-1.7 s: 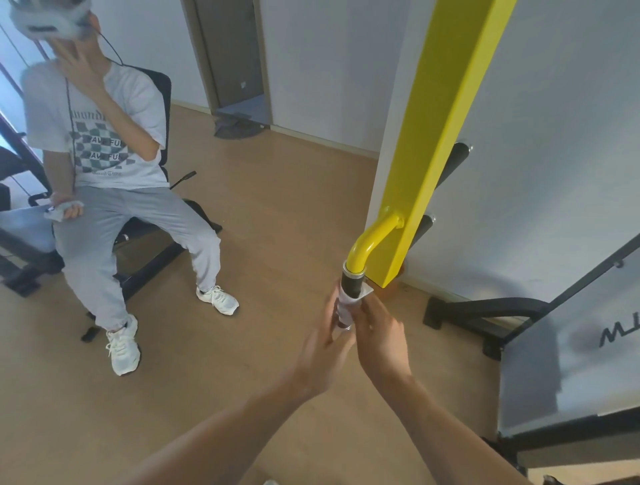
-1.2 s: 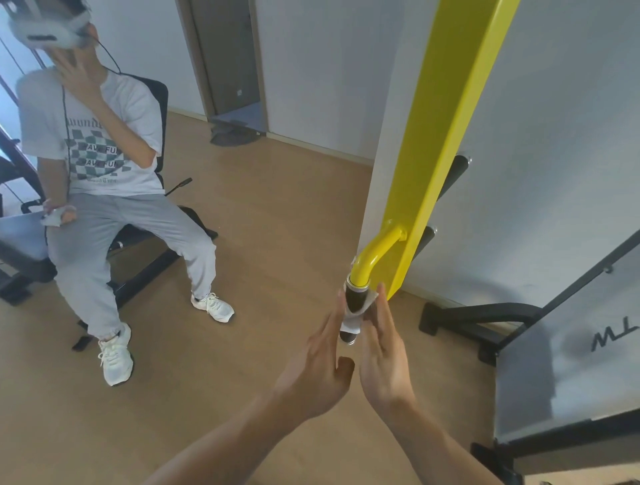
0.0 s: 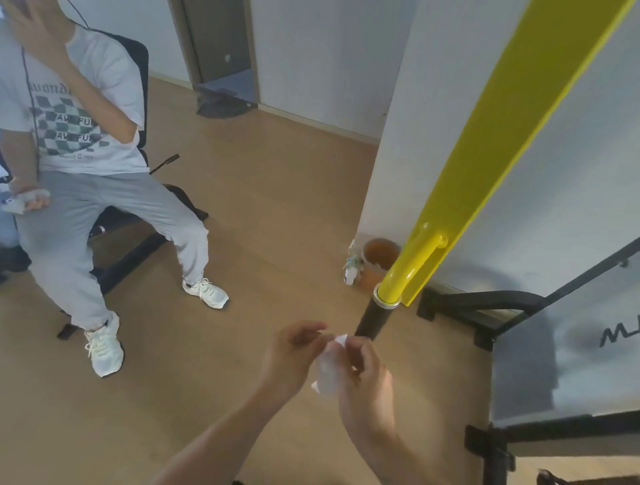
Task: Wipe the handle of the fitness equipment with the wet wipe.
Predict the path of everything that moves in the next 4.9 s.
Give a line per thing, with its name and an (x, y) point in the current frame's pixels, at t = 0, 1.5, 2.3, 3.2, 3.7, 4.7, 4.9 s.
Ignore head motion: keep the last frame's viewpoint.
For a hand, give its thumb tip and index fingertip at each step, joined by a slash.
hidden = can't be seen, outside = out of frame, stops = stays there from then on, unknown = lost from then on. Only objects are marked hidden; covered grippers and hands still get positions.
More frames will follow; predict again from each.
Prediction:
white wet wipe: (329, 366) (457, 93) (479, 167) (471, 143) (482, 153) (458, 162) (467, 163)
left hand: (329, 336)/(328, 327) (486, 131)/(509, 117) (509, 141)/(517, 148) (497, 138)/(508, 147) (493, 132)/(505, 144) (480, 128)/(488, 150) (480, 128)/(488, 149)
right hand: (335, 347)/(332, 355) (445, 104)/(463, 86) (477, 163)/(504, 164) (472, 142)/(516, 130) (465, 159)/(489, 162) (450, 161)/(475, 172) (452, 166)/(462, 177)

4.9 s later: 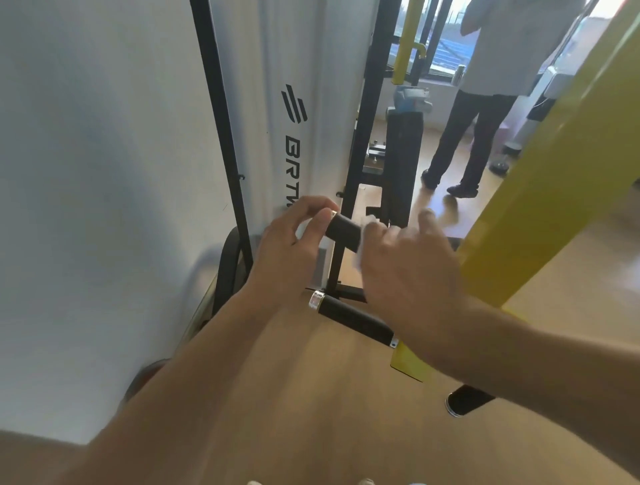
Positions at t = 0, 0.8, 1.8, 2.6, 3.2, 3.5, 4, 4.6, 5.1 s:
white wet wipe: (364, 238) (379, 246) (348, 273) (351, 289) (324, 294) (323, 292) (299, 304) (341, 296) (337, 287)
left hand: (328, 212)/(338, 213) (331, 209)/(334, 211) (328, 199)/(335, 200) (327, 273)/(331, 263) (320, 310)/(323, 308) (302, 303)/(305, 301) (290, 290)/(294, 285) (336, 310)/(328, 292) (311, 280)/(310, 270)
right hand: (370, 254)/(393, 246) (397, 257)/(414, 236) (386, 255)/(379, 264) (362, 310)/(353, 280) (325, 288)/(314, 292) (327, 286)/(334, 291) (314, 306)/(311, 292) (366, 275)/(364, 270) (342, 295)/(342, 264)

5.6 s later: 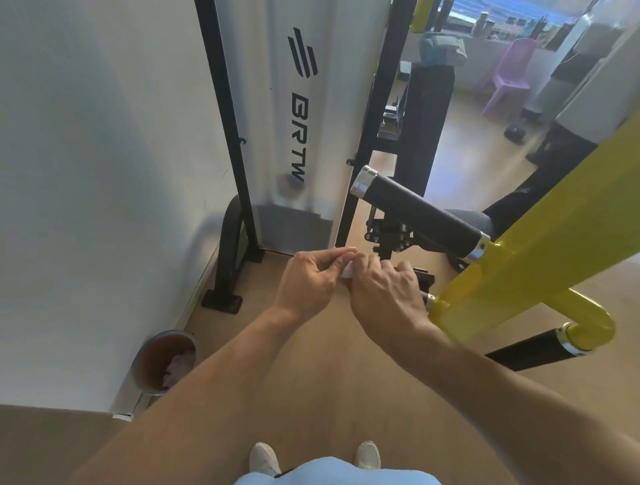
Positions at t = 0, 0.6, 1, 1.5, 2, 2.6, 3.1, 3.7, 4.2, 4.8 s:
white wet wipe: (347, 270) (355, 268) (351, 273) (353, 290) (357, 310) (371, 316) (407, 313) (385, 294) (367, 278) (582, 361)
left hand: (352, 256)/(354, 249) (349, 259)/(352, 251) (349, 265)/(354, 258) (343, 274)/(347, 267) (340, 285)/(343, 276) (347, 293)/(351, 283) (348, 286)/(350, 277) (353, 271)/(358, 266) (350, 262)/(355, 256) (513, 346)/(518, 330)
right hand: (357, 271)/(361, 264) (364, 277)/(359, 247) (353, 275)/(355, 264) (356, 292)/(360, 282) (349, 310)/(353, 299) (375, 313)/(371, 302) (407, 320)/(411, 306) (384, 311)/(383, 299) (379, 304)/(368, 286) (604, 347)/(586, 338)

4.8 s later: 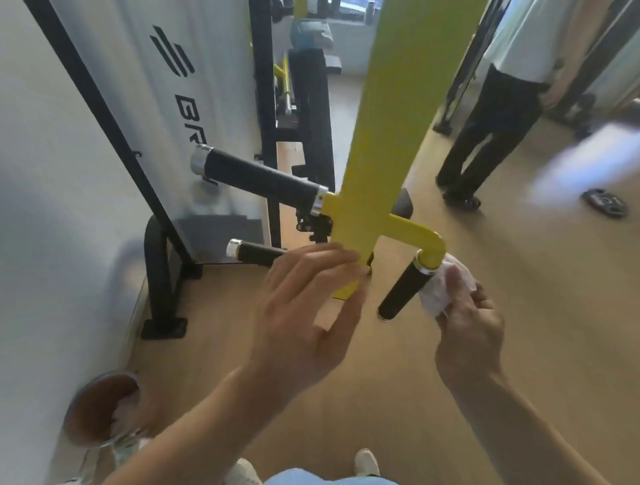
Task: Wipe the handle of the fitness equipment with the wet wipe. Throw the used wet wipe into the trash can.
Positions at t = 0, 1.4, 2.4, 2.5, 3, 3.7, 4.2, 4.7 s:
white wet wipe: (445, 286) (421, 282) (414, 283) (406, 314) (263, 421) outside (48, 434) (95, 409)
left hand: (357, 284)/(359, 269) (419, 288)/(437, 224) (414, 301)/(437, 231) (418, 309)/(438, 238) (266, 440)/(267, 434) outside (34, 441)/(40, 438) (73, 425)/(69, 429)
right hand: (455, 269)/(447, 266) (413, 292)/(407, 271) (410, 290)/(405, 282) (394, 320)/(395, 321) (264, 435)/(266, 436) outside (53, 426)/(48, 433) (101, 408)/(100, 406)

